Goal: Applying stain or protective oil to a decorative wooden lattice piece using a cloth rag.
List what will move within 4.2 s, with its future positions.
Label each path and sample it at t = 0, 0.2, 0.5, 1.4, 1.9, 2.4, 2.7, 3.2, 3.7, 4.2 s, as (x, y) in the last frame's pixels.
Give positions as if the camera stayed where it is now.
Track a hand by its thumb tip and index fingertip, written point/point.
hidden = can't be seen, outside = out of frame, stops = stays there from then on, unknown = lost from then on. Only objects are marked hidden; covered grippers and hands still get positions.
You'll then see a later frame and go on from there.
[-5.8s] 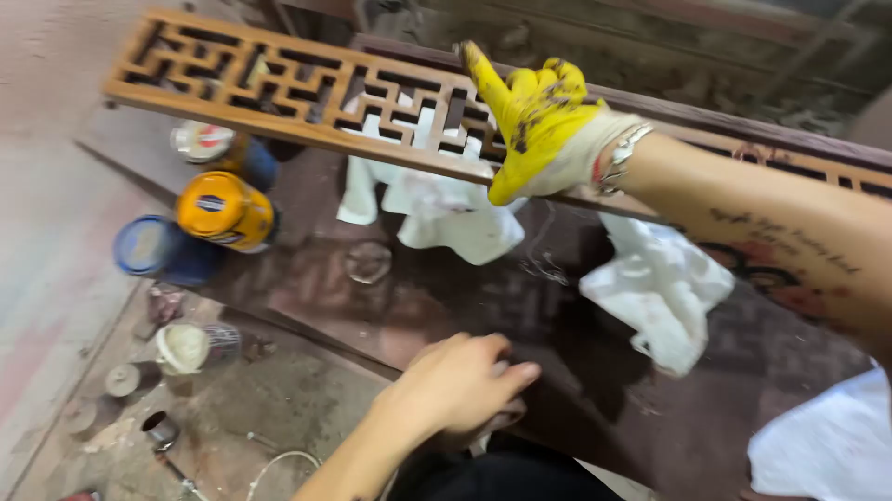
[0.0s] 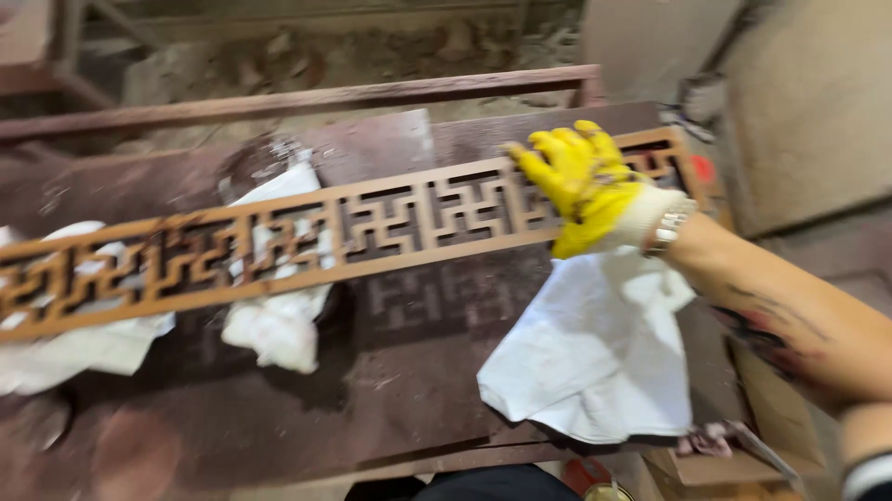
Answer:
long wooden lattice panel: (156, 264) (123, 288) (162, 274) (241, 277) (234, 277) (239, 273) (235, 274) (232, 274) (228, 272) (221, 272)
stained pinkish-brown rag: hidden outside outside (201, 276) outside (111, 315) (137, 299) (141, 306) (100, 309) (119, 308)
right hand: (556, 232)/(507, 147) (525, 252)/(494, 137) (421, 217)/(433, 143) (418, 214)/(425, 160) (413, 212)/(412, 162) (417, 212)/(422, 163) (415, 216)/(421, 165) (411, 216)/(418, 166) stops

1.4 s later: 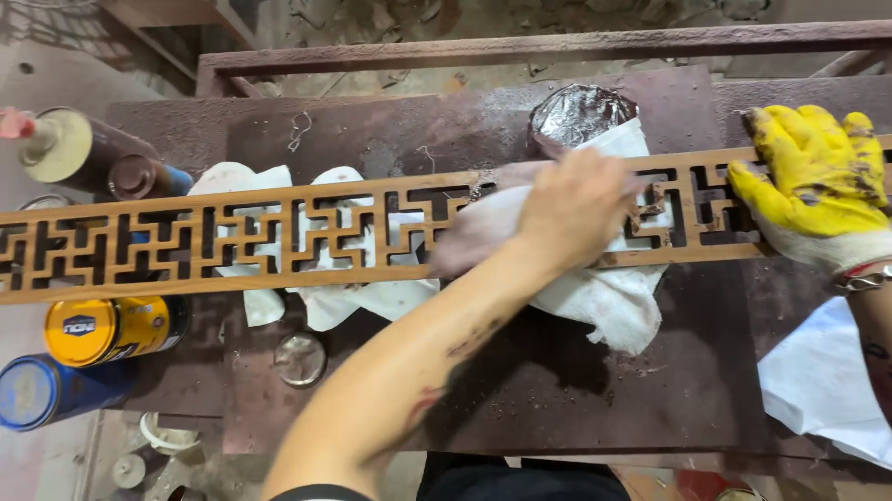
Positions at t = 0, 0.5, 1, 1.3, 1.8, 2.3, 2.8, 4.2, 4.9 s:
long wooden lattice panel: (477, 223) (479, 223) (477, 218) (475, 219) (477, 219) (470, 217) (470, 216) (466, 202) (466, 212)
stained pinkish-brown rag: (495, 220) (231, 230) (458, 253) (478, 239) (455, 246) (426, 246) (444, 247) (463, 359) (415, 245)
left hand: (628, 180)/(605, 182) (187, 183)/(179, 198) (538, 292)/(543, 271) (477, 286)/(477, 269) (463, 301)/(459, 274) (464, 301)/(458, 280) (490, 285)/(486, 277) (447, 409)/(446, 395) (423, 264)/(405, 244)
right hand: (736, 175)/(758, 115) (740, 173)/(754, 115) (734, 173)/(755, 117) (727, 178)/(751, 120) (727, 176)/(753, 120) (727, 172)/(744, 117) (727, 171)/(749, 114) (723, 158)/(748, 109) (718, 167)/(744, 115)

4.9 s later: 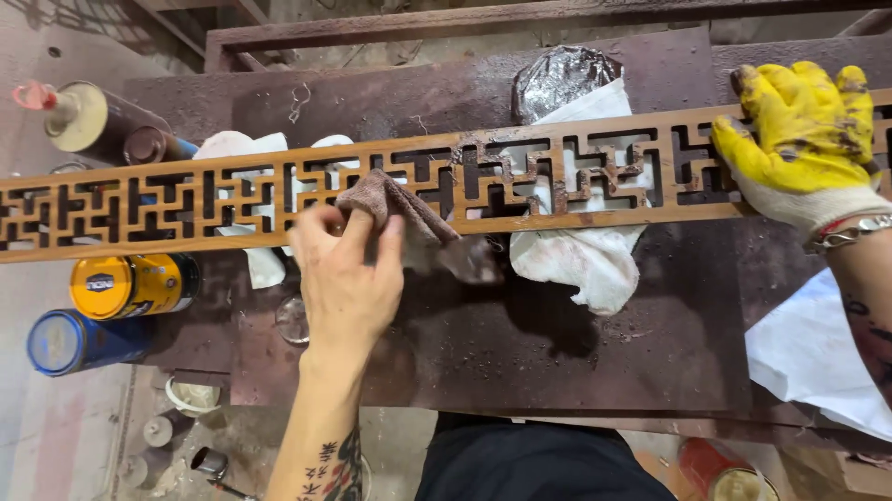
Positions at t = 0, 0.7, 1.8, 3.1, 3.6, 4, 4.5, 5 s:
stained pinkish-brown rag: (394, 209) (418, 195) (416, 211) (440, 147) (432, 160) (461, 178) (458, 193) (260, 59)
left hand: (402, 227)/(385, 209) (469, 199)/(431, 193) (452, 214)/(429, 219) (492, 159)/(454, 176) (471, 169)/(447, 166) (492, 135)/(478, 145) (456, 145)/(455, 145) (249, 94)/(265, 46)

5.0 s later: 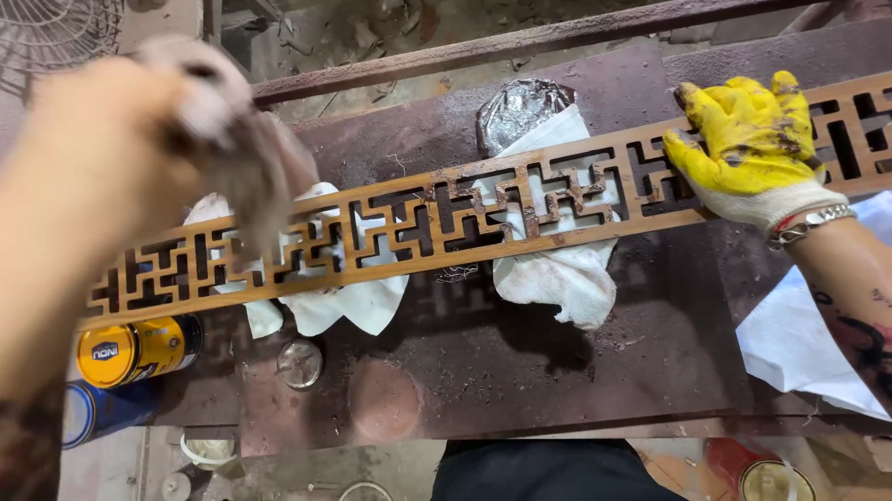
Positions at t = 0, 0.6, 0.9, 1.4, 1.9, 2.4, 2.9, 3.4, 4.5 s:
stained pinkish-brown rag: (230, 139) (418, 159) (489, 148) (462, 156) (398, 171) (387, 171) (422, 162) (480, 148) (444, 165)
left hand: (223, 171)/(233, 127) (416, 160)/(434, 154) (492, 162)/(496, 141) (455, 164)/(467, 162) (422, 172)/(428, 167) (418, 171)/(416, 169) (445, 161)/(439, 160) (490, 150)/(490, 149) (447, 167)/(450, 160)
right hand: (669, 143)/(686, 91) (672, 138)/(691, 84) (677, 139)/(694, 83) (679, 144)/(694, 83) (682, 140)/(699, 79) (677, 138)/(695, 82) (679, 128)/(692, 78) stops

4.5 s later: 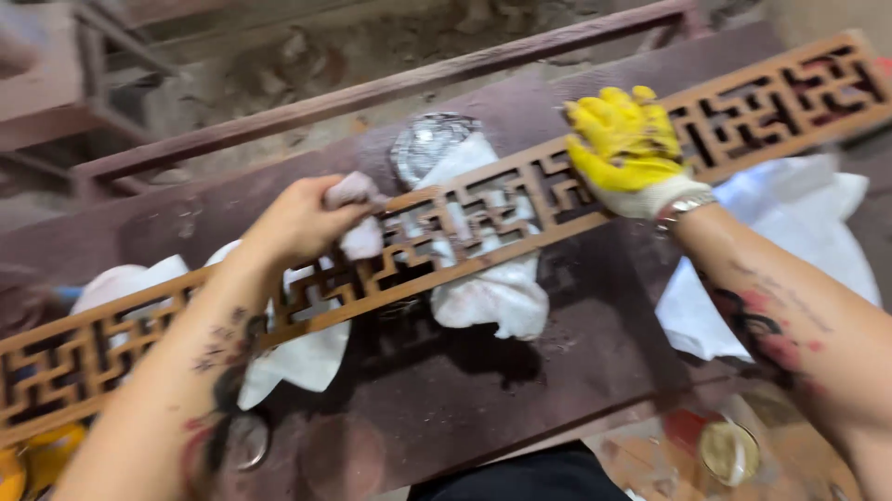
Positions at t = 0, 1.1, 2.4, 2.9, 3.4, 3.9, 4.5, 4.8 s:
stained pinkish-brown rag: (357, 212) (351, 212) (274, 192) (300, 179) (269, 187) (261, 249) (262, 203) (302, 172)
left hand: (360, 214)/(363, 205) (370, 208)/(378, 196) (247, 161)/(241, 156) (251, 174)/(267, 147) (251, 189)/(246, 147) (260, 222)/(241, 241) (234, 172)/(233, 156) (318, 213)/(326, 210)

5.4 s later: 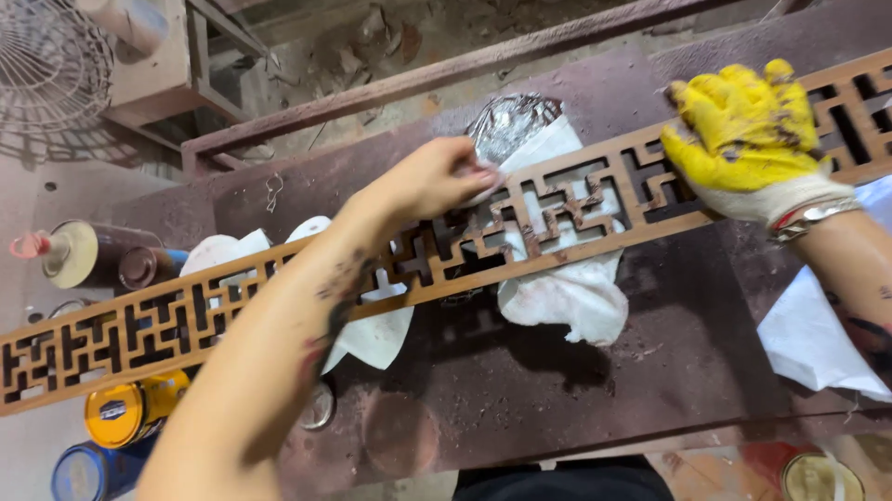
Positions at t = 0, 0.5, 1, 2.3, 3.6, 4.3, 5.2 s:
stained pinkish-brown rag: (482, 181) (482, 178) (447, 190) (421, 194) (429, 178) (490, 170) (506, 166)
left hand: (487, 184)/(467, 187) (486, 184)/(458, 177) (454, 192)/(434, 199) (418, 205)/(394, 209) (426, 194)/(401, 201) (490, 177)/(471, 175) (504, 169)/(479, 172)

